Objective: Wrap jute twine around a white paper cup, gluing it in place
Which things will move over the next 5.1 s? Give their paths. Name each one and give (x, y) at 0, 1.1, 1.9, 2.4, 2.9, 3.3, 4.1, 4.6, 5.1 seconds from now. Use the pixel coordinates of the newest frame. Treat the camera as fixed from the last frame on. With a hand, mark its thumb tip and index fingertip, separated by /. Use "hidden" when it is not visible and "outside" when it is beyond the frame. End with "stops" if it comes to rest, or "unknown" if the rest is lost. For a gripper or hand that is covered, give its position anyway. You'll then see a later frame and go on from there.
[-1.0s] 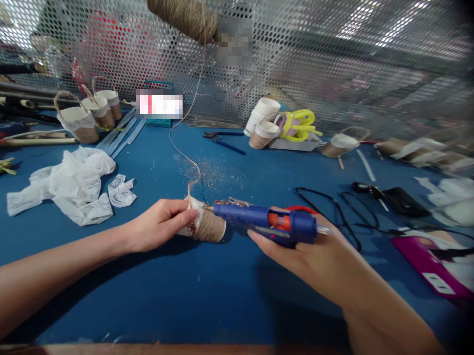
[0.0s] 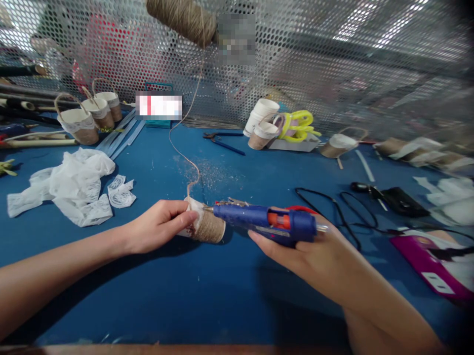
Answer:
twine-wrapped white paper cup: (204, 224) (202, 219) (204, 223) (203, 221) (201, 219) (206, 228) (208, 234) (211, 232) (211, 231)
blue hot glue gun: (268, 222) (265, 236) (265, 218) (271, 178) (256, 173) (261, 177) stops
strand of jute twine: (194, 167) (194, 167) (194, 167) (194, 167) (194, 167) (187, 170) (202, 173) (202, 176) (199, 178)
left hand: (197, 213)/(200, 231) (198, 209)/(201, 225) (199, 211)/(199, 229) (198, 210)/(199, 226) (195, 209)/(196, 225) (199, 222)/(191, 239) (203, 217)/(197, 236) (199, 221)/(201, 240) (196, 227)/(191, 245)
right hand: (252, 231)/(257, 237) (249, 243)/(262, 252) (251, 226)/(262, 241) (258, 186)/(264, 196) (256, 173)/(257, 172) (185, 181)/(175, 202) (206, 185)/(207, 192) (204, 188)/(205, 198) (200, 195)/(204, 206)

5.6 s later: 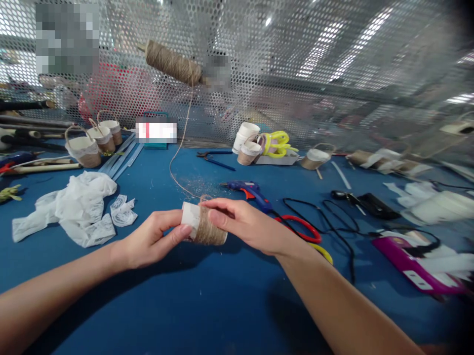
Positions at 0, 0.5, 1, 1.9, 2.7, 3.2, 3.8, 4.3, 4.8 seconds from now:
twine-wrapped white paper cup: (204, 224) (204, 221) (201, 222) (199, 226) (198, 227) (208, 251) (204, 230) (209, 240) (212, 244)
strand of jute twine: (187, 192) (183, 190) (182, 190) (186, 192) (185, 194) (163, 212) (181, 196) (182, 196) (167, 215)
left hand: (190, 227)/(194, 238) (182, 202)/(186, 217) (177, 198)/(175, 199) (195, 234)/(197, 227) (192, 237)/(197, 230) (197, 262)/(200, 261) (197, 239)/(206, 228) (200, 252)/(204, 252) (201, 251)/(200, 254)
right hand: (205, 212)/(194, 208) (213, 203)/(200, 208) (212, 206)/(200, 210) (195, 242)/(198, 209) (194, 244)/(195, 210) (174, 215)/(170, 219) (244, 190)/(256, 193) (197, 206)/(190, 213) (179, 219)/(177, 219)

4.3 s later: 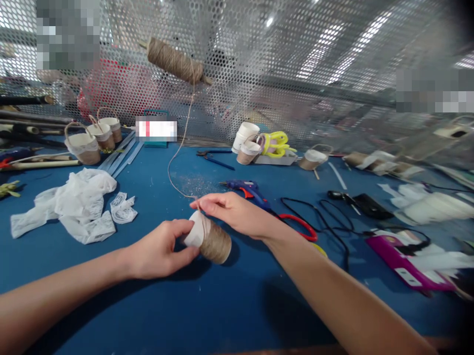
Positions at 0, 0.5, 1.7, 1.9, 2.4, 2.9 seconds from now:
twine-wrapped white paper cup: (209, 238) (212, 241) (211, 248) (211, 249) (211, 250) (206, 241)
strand of jute twine: (183, 194) (168, 212) (168, 207) (174, 194) (170, 205) (174, 185)
left hand: (200, 249)/(204, 249) (201, 248)/(200, 251) (200, 252)/(197, 249) (199, 249)/(189, 238) (199, 249)/(207, 220) (200, 241)/(199, 219)
right hand: (198, 204)/(191, 211) (180, 216)/(177, 216) (177, 211)/(179, 213) (180, 210)/(184, 216) (185, 208)/(182, 211) (251, 191)/(252, 187)

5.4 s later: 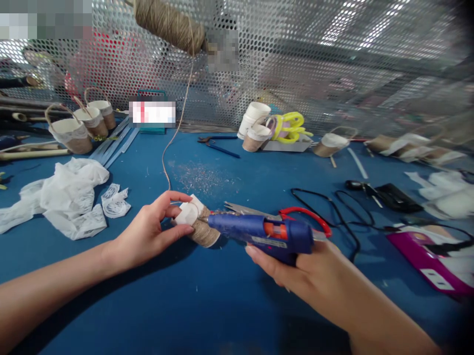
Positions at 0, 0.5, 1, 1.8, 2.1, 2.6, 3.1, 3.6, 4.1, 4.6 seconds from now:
blue hot glue gun: hidden (264, 229) (263, 229) (265, 221) (262, 216) (263, 217) (264, 221) (264, 228) (264, 223) (258, 234)

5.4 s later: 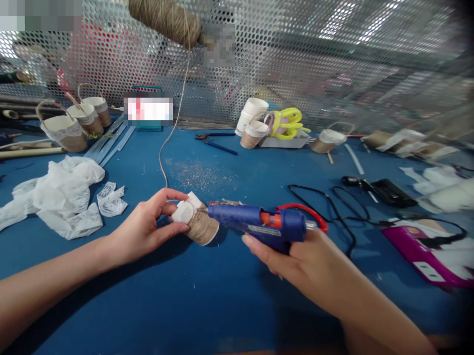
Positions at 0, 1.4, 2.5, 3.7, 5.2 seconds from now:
twine-wrapped white paper cup: (196, 220) (194, 219) (197, 222) (201, 234) (207, 244)
blue hot glue gun: hidden (254, 230) (252, 171) (251, 177) (251, 177)
strand of jute twine: (164, 175) (164, 175) (164, 175) (180, 171) (209, 178)
left hand: (187, 223)/(186, 202) (187, 222)/(186, 202) (185, 225)/(186, 204) (190, 243)/(198, 218) (194, 249)/(196, 218)

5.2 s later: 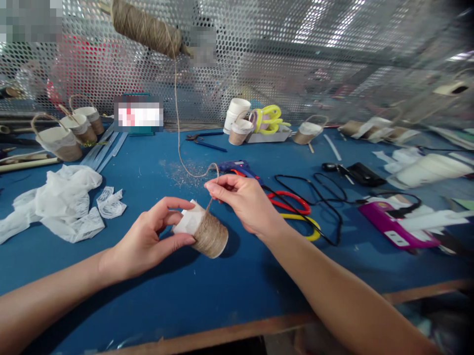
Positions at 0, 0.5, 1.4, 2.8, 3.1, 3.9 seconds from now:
twine-wrapped white paper cup: (203, 231) (203, 229) (187, 204) (193, 221) (193, 220) (190, 219)
strand of jute twine: (201, 175) (201, 177) (191, 175) (193, 181) (193, 181) (187, 177)
left hand: (191, 236)/(191, 209) (190, 237)/(192, 210) (181, 207)/(174, 185) (189, 230)/(192, 198) (189, 230)/(191, 197) (187, 224)/(189, 198)
right hand: (206, 185)/(206, 188) (200, 193)/(200, 194) (194, 198)/(190, 193) (195, 201)/(197, 204) (196, 200)/(199, 205) (194, 207)/(194, 210)

